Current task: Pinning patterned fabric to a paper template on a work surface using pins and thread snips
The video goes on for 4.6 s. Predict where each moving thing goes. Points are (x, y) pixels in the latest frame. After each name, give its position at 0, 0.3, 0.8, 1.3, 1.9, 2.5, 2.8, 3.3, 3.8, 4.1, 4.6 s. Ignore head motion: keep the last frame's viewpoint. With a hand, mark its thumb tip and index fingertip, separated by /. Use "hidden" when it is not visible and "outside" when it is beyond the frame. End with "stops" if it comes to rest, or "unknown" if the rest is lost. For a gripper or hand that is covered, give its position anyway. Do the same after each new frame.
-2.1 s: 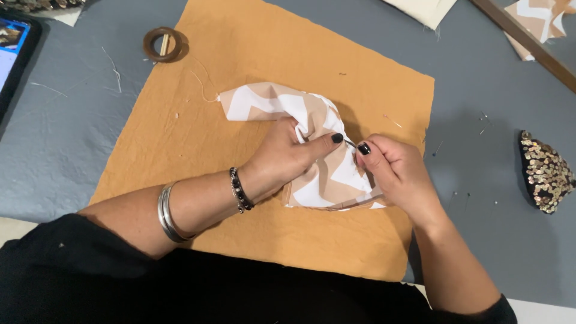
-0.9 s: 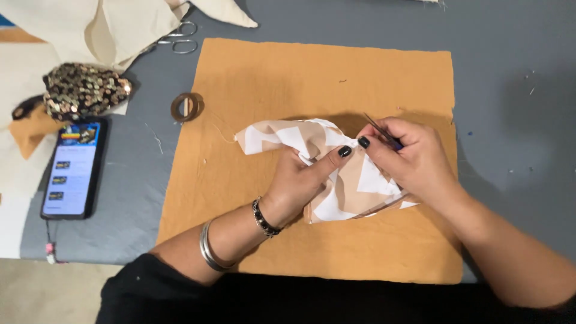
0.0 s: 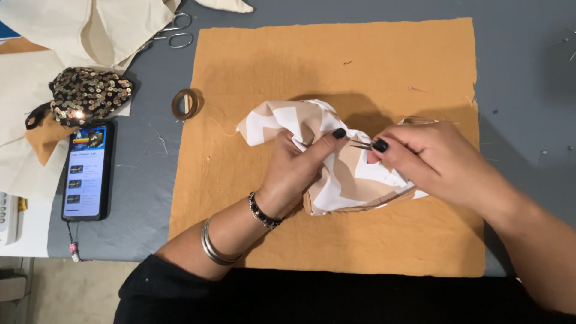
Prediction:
beige and white chevron fabric piece: (335, 157) (334, 157) (333, 157) (335, 158) (335, 158) (339, 162) (337, 153) (311, 176) (316, 163) stops
dark blue thread snips: (371, 146) (368, 138) (368, 137) (367, 137) (403, 131) (391, 118) (390, 129) (381, 144) (391, 138) (387, 138) (389, 131)
left hand: (342, 135)/(336, 142) (341, 134)/(339, 137) (339, 133)/(336, 135) (340, 135)/(339, 135) (345, 135)/(346, 132) (351, 142)/(350, 142) (340, 133)/(337, 99) (238, 192)/(223, 158) (364, 148)/(344, 137) (343, 148)/(340, 138) (339, 146)/(346, 137)
right hand: (381, 145)/(368, 160) (378, 136)/(368, 160) (378, 132)/(373, 163) (376, 134)/(373, 161) (374, 139)/(374, 118) (369, 129)/(367, 126) (371, 137)/(365, 125) (377, 154)/(368, 147) (368, 141)/(369, 135) (366, 140)/(363, 135) (370, 132)/(368, 132)

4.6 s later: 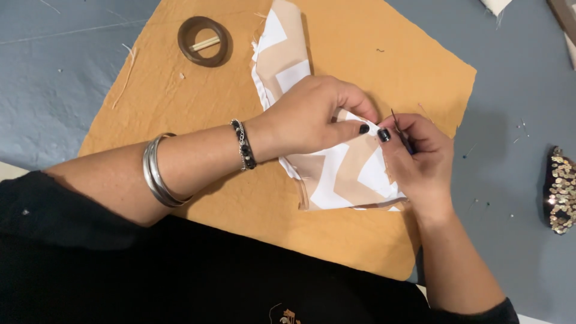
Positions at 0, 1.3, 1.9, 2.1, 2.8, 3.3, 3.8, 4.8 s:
dark blue thread snips: (403, 135) (385, 144) (388, 149) (405, 152) (415, 135) (412, 134) (393, 151) (388, 146)
left hand: (365, 129)/(373, 123) (357, 127)/(364, 128) (361, 140)/(368, 138) (359, 128)/(368, 124) (359, 143)/(380, 112) (368, 129)/(376, 127) (361, 129)/(374, 126) (355, 132)/(375, 132)
right hand: (384, 128)/(382, 127) (400, 142)/(382, 165) (380, 136)/(380, 169) (424, 136)/(390, 145) (391, 132)/(390, 135) (389, 132)/(389, 138) (409, 152)/(390, 161) (404, 144)/(384, 167)

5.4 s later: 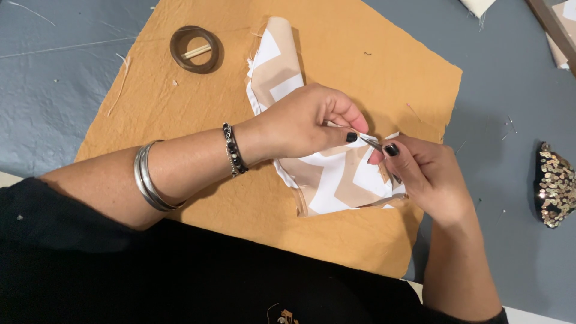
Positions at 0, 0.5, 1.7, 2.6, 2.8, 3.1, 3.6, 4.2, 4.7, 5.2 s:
right hand: (392, 143)/(373, 166) (381, 145)/(370, 164) (378, 146)/(367, 167) (382, 145)/(369, 166) (380, 145)/(367, 164) (379, 146)/(371, 165) (380, 148)/(374, 169) (379, 146)/(368, 166) stops

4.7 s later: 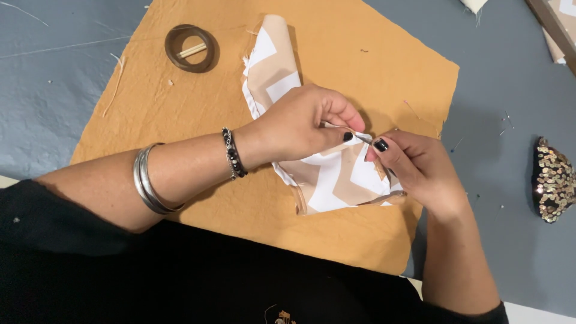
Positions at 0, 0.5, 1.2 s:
dark blue thread snips: (370, 143) (368, 141) (414, 146)
right hand: (377, 141)/(368, 164) (375, 141)/(370, 170) (382, 147)/(386, 127)

